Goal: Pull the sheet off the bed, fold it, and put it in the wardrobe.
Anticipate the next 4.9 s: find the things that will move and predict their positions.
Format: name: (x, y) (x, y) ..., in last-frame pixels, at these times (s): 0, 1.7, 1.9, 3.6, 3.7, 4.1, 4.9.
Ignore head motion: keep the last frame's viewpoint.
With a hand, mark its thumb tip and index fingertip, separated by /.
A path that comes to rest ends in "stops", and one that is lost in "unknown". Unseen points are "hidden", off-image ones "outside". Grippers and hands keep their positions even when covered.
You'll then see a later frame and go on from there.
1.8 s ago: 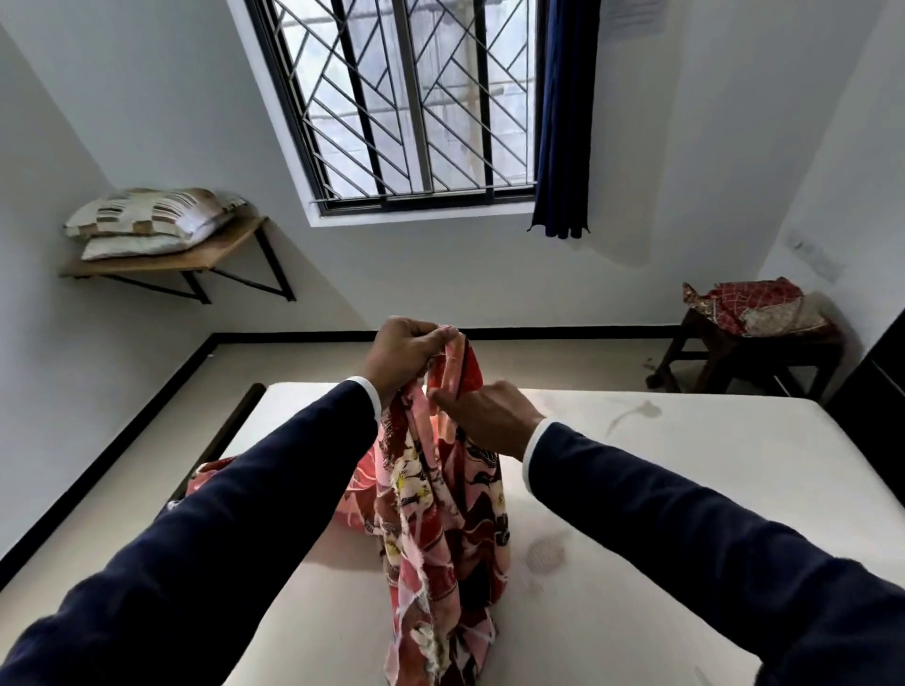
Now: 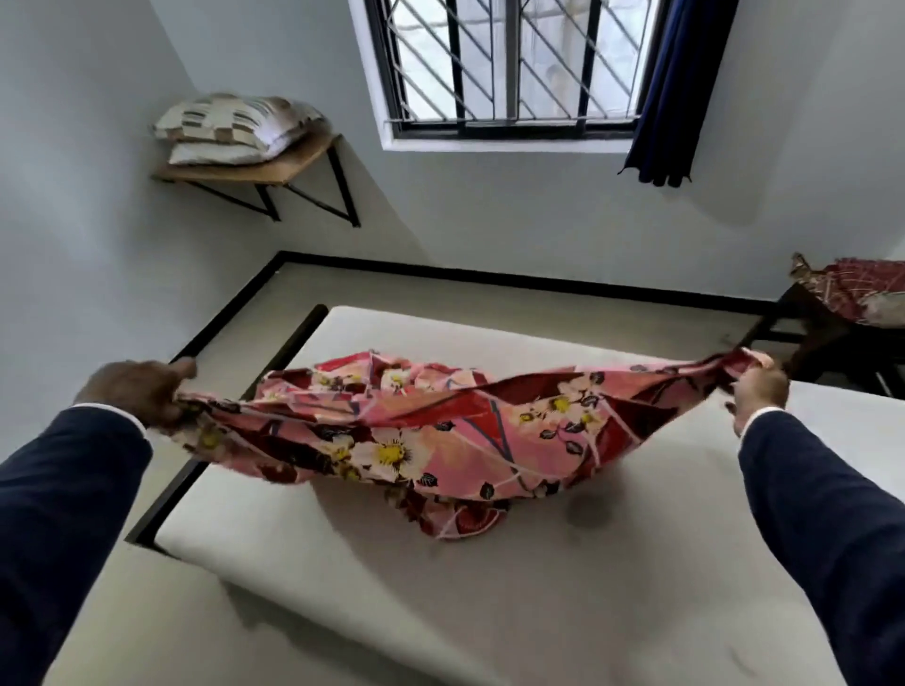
pink and red floral bed sheet: (445, 438) (436, 141) outside (537, 462) (547, 469) (541, 482) (517, 487)

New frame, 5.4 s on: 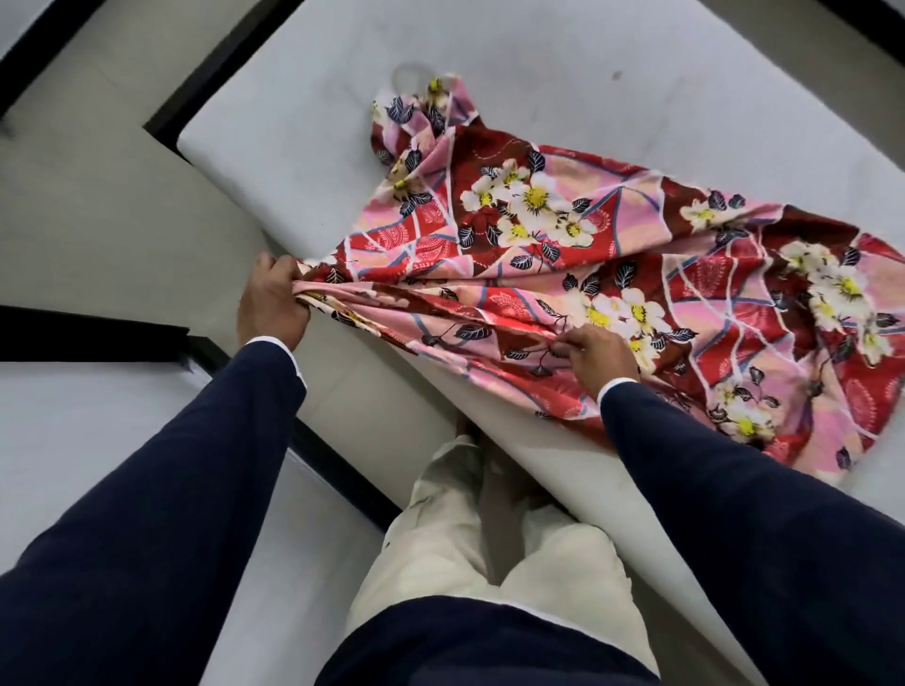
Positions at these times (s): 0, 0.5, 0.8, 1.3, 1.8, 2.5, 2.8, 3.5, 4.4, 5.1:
pink and red floral bed sheet: (615, 283) (611, 308) (622, 298) (601, 292) (587, 298) (621, 296) (635, 291) (651, 297) (658, 290) (674, 295)
left hand: (287, 301)/(296, 283) (302, 292)/(305, 280) (331, 259)/(316, 263) (300, 338)/(288, 333) (284, 310)/(282, 297) (344, 276)/(333, 264) (352, 272)/(335, 267) (341, 281)/(361, 264) (364, 283)/(358, 231) (341, 236)/(365, 221)
right hand: (561, 343)/(558, 341) (538, 424)/(532, 419) (388, 350)/(406, 307) (409, 341)/(416, 326) (386, 351)/(384, 342) (356, 273)/(373, 292) (372, 285)/(368, 271) (386, 299)/(385, 288) (377, 283)/(364, 263) (431, 301)/(419, 277)

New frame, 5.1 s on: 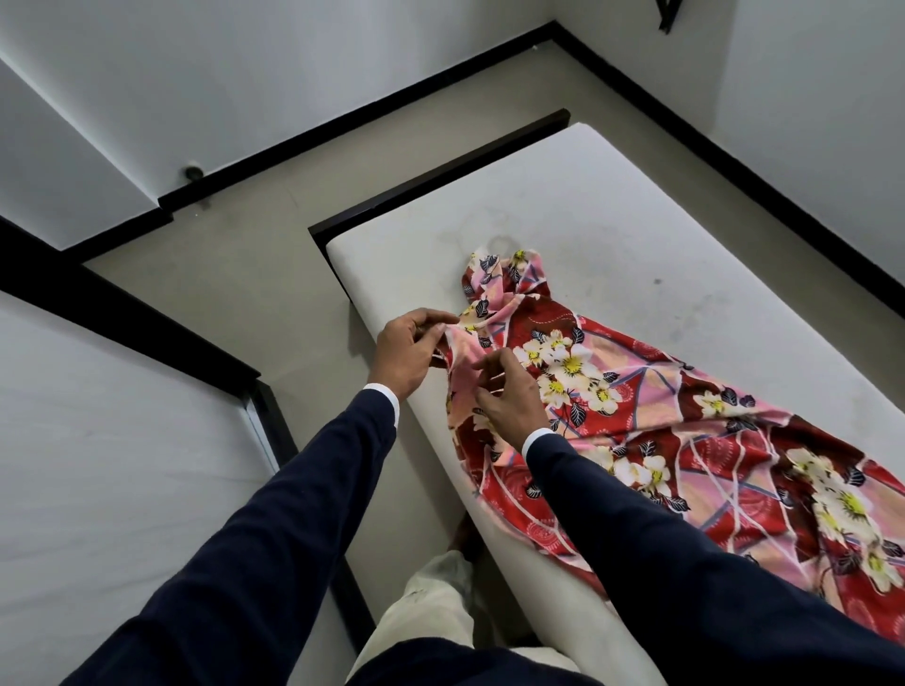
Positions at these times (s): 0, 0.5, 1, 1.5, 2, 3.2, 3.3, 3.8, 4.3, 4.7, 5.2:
pink and red floral bed sheet: (658, 431) (716, 468) (730, 474) (729, 468) (718, 465) (728, 454) (731, 460) (745, 479) (757, 485) (744, 481) (755, 481)
left hand: (438, 329)/(457, 324) (529, 237)/(551, 227) (589, 190)/(609, 181) (616, 139)/(631, 127) (600, 182)/(630, 174) (611, 208)/(639, 169) (651, 248)/(679, 196) (762, 483)/(728, 405) (756, 495)/(716, 411) (737, 501)/(737, 414) (758, 500)/(752, 409)
right hand: (481, 390)/(478, 370) (500, 400)/(548, 362) (594, 477)/(601, 470) (603, 479)/(627, 451) (714, 466)/(706, 451) (782, 463)/(764, 466) (793, 465)/(769, 471) (792, 495)/(772, 498) (765, 505)/(782, 534) (779, 508)/(760, 503) (756, 501)/(748, 489)

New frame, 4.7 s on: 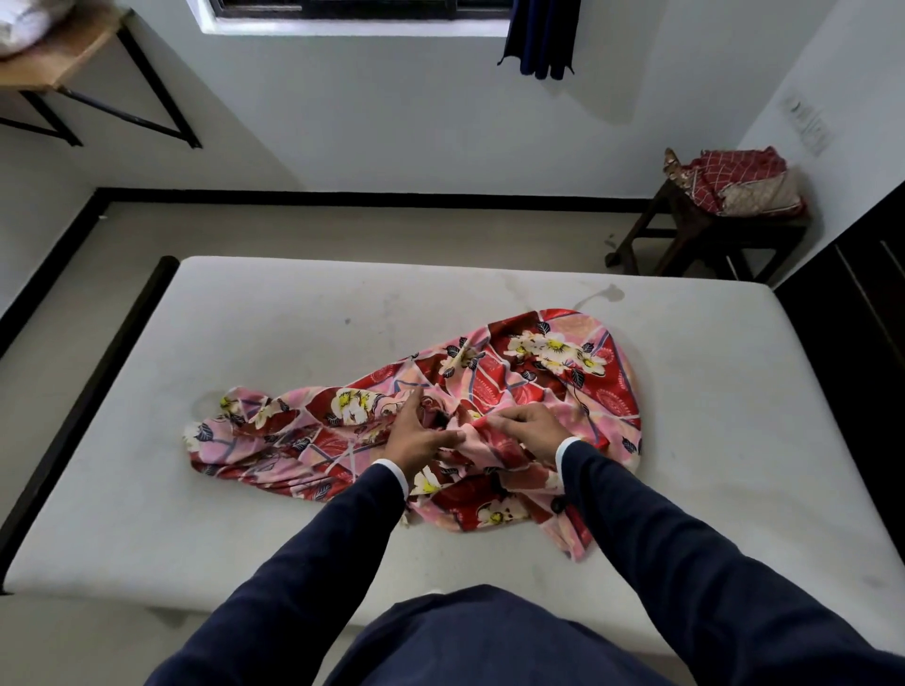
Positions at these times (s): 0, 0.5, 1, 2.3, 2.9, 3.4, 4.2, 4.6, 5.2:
left hand: (463, 444)/(423, 388) (469, 431)/(423, 379) (461, 432)/(438, 379) (275, 328)/(199, 340) (308, 335)/(315, 284) (508, 411)/(494, 410) (408, 320)/(406, 337) (310, 274)/(316, 297) (299, 226)/(312, 248)
right hand: (486, 420)/(480, 426) (471, 432)/(467, 426) (472, 438)/(470, 422) (509, 413)/(510, 428) (491, 424)/(485, 428) (505, 388)/(499, 385) (493, 400)/(487, 377) (490, 388)/(486, 378) (440, 383)/(445, 364)

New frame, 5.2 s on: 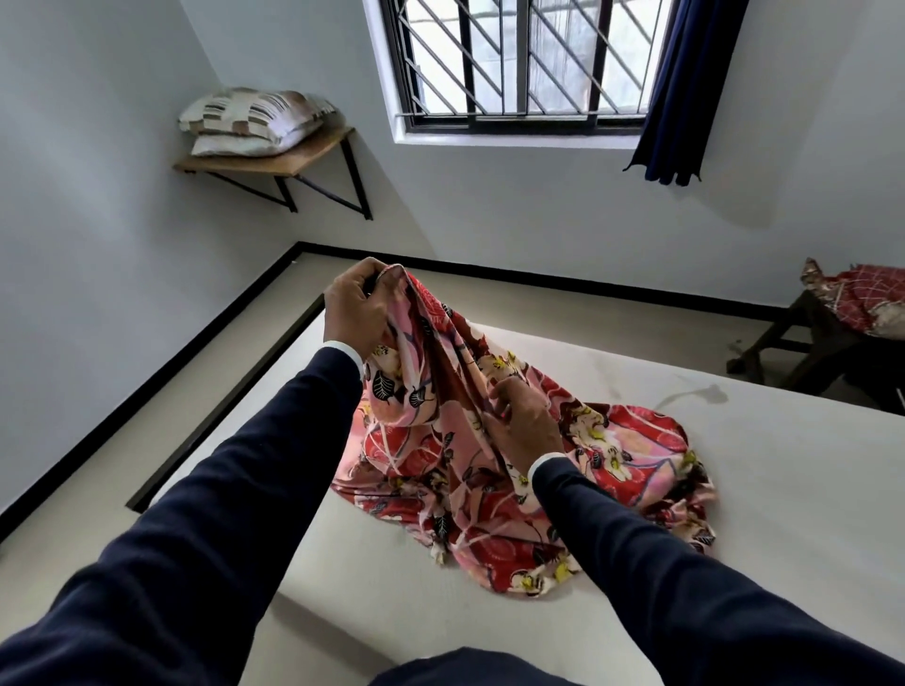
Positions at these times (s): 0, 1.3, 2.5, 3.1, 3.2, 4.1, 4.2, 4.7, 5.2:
pink and red floral bed sheet: (481, 446) (466, 422) (458, 426) (475, 430) (476, 426) (497, 429) (497, 434) (492, 451) (500, 451)
left hand: (397, 269)/(401, 284) (421, 234)/(421, 246) (371, 251)/(371, 264) (397, 265)/(396, 281) (399, 261)/(398, 278) (426, 294)/(412, 261) (427, 303)/(411, 267) (552, 361)/(490, 298) (527, 386)/(498, 311)
right hand: (485, 417)/(491, 400) (477, 392)/(475, 375) (528, 392)/(522, 385) (593, 383)/(583, 368) (603, 386)/(585, 387) (589, 291)/(587, 289) (586, 287)/(585, 286) (546, 290)/(556, 298) (555, 277)/(557, 282)

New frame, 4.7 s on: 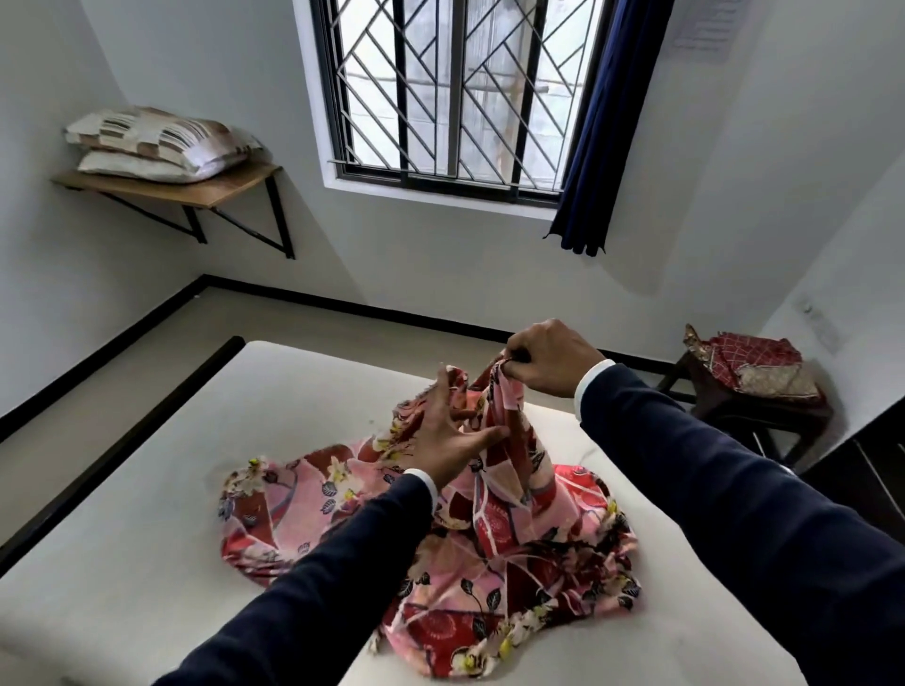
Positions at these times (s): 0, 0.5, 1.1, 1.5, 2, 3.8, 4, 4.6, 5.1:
pink and red floral bed sheet: (452, 530) (460, 529) (473, 517) (428, 460) (398, 468) (487, 153) (549, 143) (569, 102) (546, 100)
left hand: (513, 433)/(446, 364) (483, 455)/(453, 377) (456, 422)/(453, 380) (335, 261)/(326, 178) (268, 183)/(238, 69) outside outside outside outside
right hand: (506, 361)/(514, 369) (516, 350)/(516, 354) (594, 320)/(591, 326) (553, 359)/(557, 360) (437, 438)/(416, 379) outside outside outside outside

